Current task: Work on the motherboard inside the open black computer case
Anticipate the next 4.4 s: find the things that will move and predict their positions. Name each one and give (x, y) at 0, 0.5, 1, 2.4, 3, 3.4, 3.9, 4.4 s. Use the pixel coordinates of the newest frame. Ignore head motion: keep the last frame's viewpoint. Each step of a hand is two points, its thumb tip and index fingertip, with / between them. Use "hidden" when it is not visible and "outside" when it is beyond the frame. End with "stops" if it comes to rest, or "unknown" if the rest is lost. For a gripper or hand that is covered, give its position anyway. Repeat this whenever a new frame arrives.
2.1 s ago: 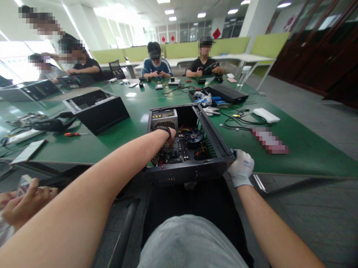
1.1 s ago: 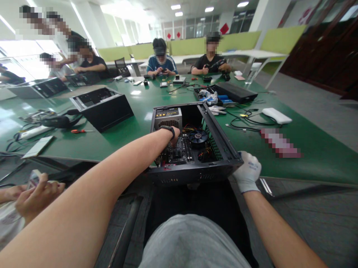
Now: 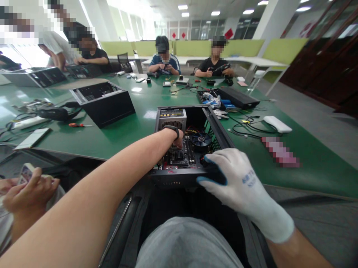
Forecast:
open black computer case with motherboard: (191, 147) (188, 136) (182, 107) (192, 147) stops
left hand: (180, 149)/(177, 145) (189, 112)/(183, 117) (168, 104)/(166, 110) (178, 147)/(180, 139) (174, 153)/(177, 144) (175, 153)/(177, 143) (173, 151)/(177, 143) (172, 151)/(177, 144)
right hand: (202, 177)/(209, 160) (186, 151)/(199, 146) (180, 111)/(183, 106) (193, 182)/(197, 172) stops

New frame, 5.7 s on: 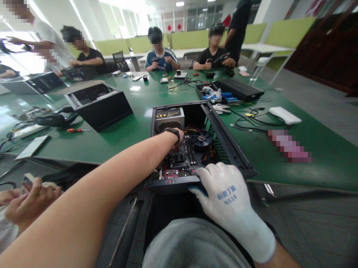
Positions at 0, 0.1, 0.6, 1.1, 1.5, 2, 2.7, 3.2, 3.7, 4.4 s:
open black computer case with motherboard: (194, 147) (193, 147) (193, 147) (193, 147) (194, 147) (193, 146) (191, 141) (182, 111) (178, 98) (186, 124)
left hand: (174, 152)/(177, 143) (174, 152)/(177, 144) (174, 152)/(177, 144) (175, 152)/(177, 145) (174, 153)/(176, 146) (182, 151)/(179, 145) (189, 122)/(185, 126) (164, 102)/(164, 111) (163, 119)/(160, 126) (179, 117)/(177, 113)
right hand: (195, 186)/(199, 176) (194, 186)/(199, 176) (194, 185)/(198, 176) (195, 186)/(199, 176) (195, 186)/(199, 176) (195, 186)/(201, 175) (197, 173)/(207, 167) (183, 119)/(191, 113) (183, 106)/(185, 100) (187, 141)/(194, 134)

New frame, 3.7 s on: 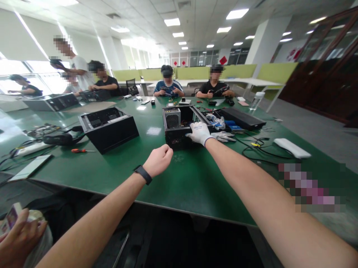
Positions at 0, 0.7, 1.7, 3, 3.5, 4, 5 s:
open black computer case with motherboard: (185, 127) (195, 156) (202, 181) stops
left hand: (171, 150)/(168, 157) (188, 150)/(185, 144) (179, 183)/(182, 172) stops
right hand: (189, 134)/(191, 128) (196, 175)/(203, 167) (208, 230)/(215, 219) stops

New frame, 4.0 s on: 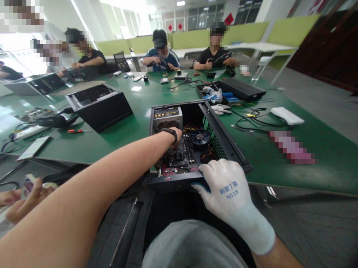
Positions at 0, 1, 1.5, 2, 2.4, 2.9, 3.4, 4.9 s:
open black computer case with motherboard: (192, 145) (191, 144) (191, 144) (190, 144) (187, 134) (180, 104) hidden (189, 145)
left hand: (173, 150)/(176, 142) (171, 151)/(176, 142) (174, 153)/(177, 144) (187, 140)/(182, 138) (190, 111)/(183, 120) (175, 106)/(169, 118) (172, 123)/(164, 133) (177, 143)/(178, 138)
right hand: (195, 182)/(202, 173) (196, 182)/(202, 174) (196, 182)/(203, 173) (194, 181)/(203, 175) (190, 159)/(199, 153) (182, 112)/(187, 106) unknown

